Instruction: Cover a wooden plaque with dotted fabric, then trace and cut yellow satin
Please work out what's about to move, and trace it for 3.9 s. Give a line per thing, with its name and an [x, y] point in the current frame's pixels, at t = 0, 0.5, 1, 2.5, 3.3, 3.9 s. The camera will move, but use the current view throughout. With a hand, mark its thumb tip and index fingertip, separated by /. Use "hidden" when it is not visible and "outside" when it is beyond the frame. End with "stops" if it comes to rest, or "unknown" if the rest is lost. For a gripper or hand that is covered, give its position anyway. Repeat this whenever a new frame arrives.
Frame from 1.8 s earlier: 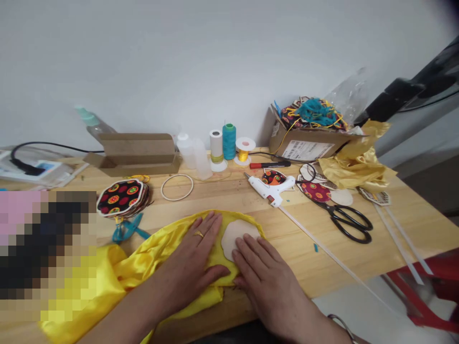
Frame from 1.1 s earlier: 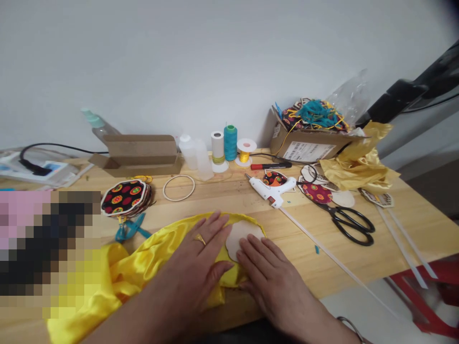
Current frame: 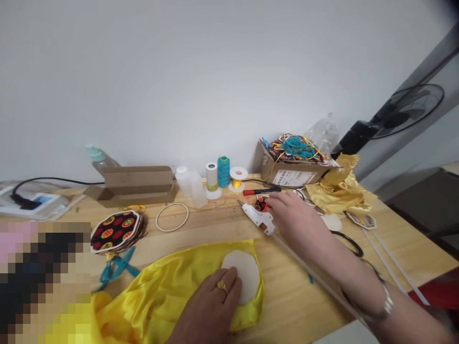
black marker with red end: [268, 190] [258, 191] [245, 265] hidden [306, 255] [279, 254]
red marker cap: [248, 192] [248, 191] [223, 269] [196, 222] stops
left hand: [224, 297]/[243, 284] [236, 302]/[241, 285] [217, 276]/[220, 253] [197, 219]/[195, 227] [231, 326]/[247, 305] [257, 331]/[256, 291]
right hand: [274, 212]/[266, 210] [263, 192]/[261, 195] [258, 264]/[238, 261] unknown

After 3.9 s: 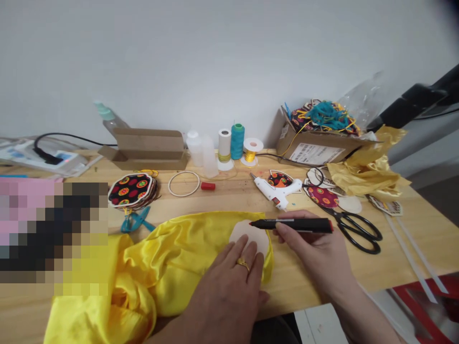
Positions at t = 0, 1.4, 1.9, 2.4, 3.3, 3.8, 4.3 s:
black marker with red end: [293, 225] [276, 210] [276, 209] [275, 207] [293, 219] [271, 210] [255, 205]
right hand: [277, 224]/[279, 219] [265, 211]/[264, 213] [264, 208]/[266, 213] [264, 208]/[266, 212] [280, 220]/[282, 220] [260, 212]/[261, 209] [247, 211]/[247, 213]

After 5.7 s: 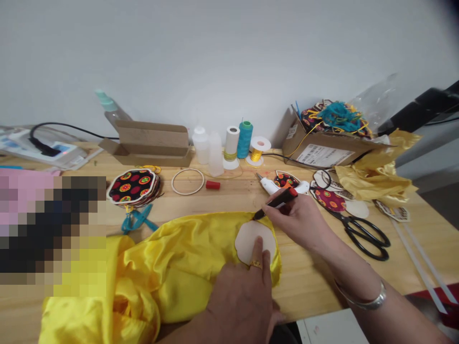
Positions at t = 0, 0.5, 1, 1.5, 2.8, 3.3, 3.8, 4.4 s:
black marker with red end: [275, 204] [271, 205] [270, 205] [266, 206] [258, 212] [256, 215] [266, 207] [267, 207]
right hand: [266, 208]/[265, 210] [263, 210]/[262, 213] [262, 211]/[263, 215] [259, 213]/[258, 217] [250, 221]/[249, 221] [249, 223]/[247, 223] [259, 212]/[258, 215] [259, 211]/[257, 214]

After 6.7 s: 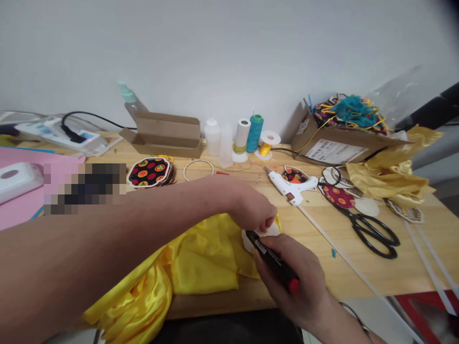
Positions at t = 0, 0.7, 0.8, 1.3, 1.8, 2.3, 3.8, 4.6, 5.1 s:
black marker with red end: [273, 260] [264, 254] [262, 254] [259, 269] [261, 282] [262, 292] [288, 309] [318, 290] [323, 279]
left hand: [245, 223]/[266, 233] [250, 229]/[266, 234] [251, 229]/[265, 234] [249, 228]/[264, 233] [245, 228]/[262, 233] [245, 230]/[263, 233] [233, 247]/[263, 234] [237, 242]/[264, 235] [237, 243]/[263, 236]
right hand: [262, 258]/[259, 249] [255, 250]/[250, 241] [253, 250]/[248, 241] [252, 266]/[245, 260] [253, 278]/[246, 268] [256, 287]/[247, 274] [277, 301]/[273, 288] [299, 285]/[300, 281] [305, 273]/[305, 273]

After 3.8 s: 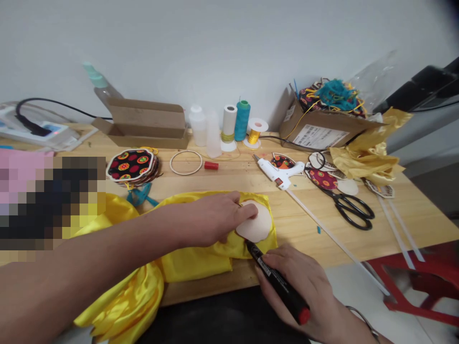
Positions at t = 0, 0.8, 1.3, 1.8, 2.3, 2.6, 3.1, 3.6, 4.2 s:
black marker with red end: [277, 281] [303, 261] [308, 252] [315, 245] [314, 227] [316, 232] [309, 231] [300, 224] [300, 207]
left hand: [225, 233]/[253, 219] [228, 228]/[254, 219] [228, 229]/[253, 220] [228, 228]/[253, 220] [227, 227]/[256, 219] [226, 226]/[256, 220] [227, 229]/[258, 230] unknown
right hand: [268, 276]/[262, 264] [287, 259]/[288, 256] [292, 249]/[292, 248] [300, 240]/[302, 242] [300, 224]/[303, 224] [301, 229]/[305, 230] [296, 232]/[297, 232] [287, 230]/[289, 231] [288, 211]/[291, 212]

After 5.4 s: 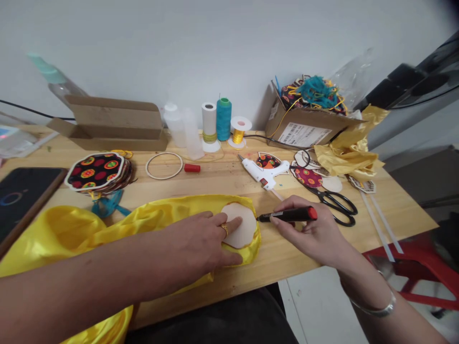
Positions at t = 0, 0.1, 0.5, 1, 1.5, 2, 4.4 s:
black marker with red end: [288, 215] [289, 219] [290, 234] [285, 218] [284, 217] [286, 206] [316, 192]
left hand: [218, 252]/[240, 266] [218, 253]/[238, 265] [223, 257]/[239, 263] [221, 255]/[240, 263] [218, 254]/[240, 262] [220, 254]/[240, 263] [202, 239]/[248, 232]
right hand: [274, 219]/[276, 219] [274, 223]/[276, 223] [276, 240]/[276, 239] [272, 224]/[274, 224] [272, 223]/[275, 223] [273, 213]/[277, 212] [297, 192]/[299, 188]

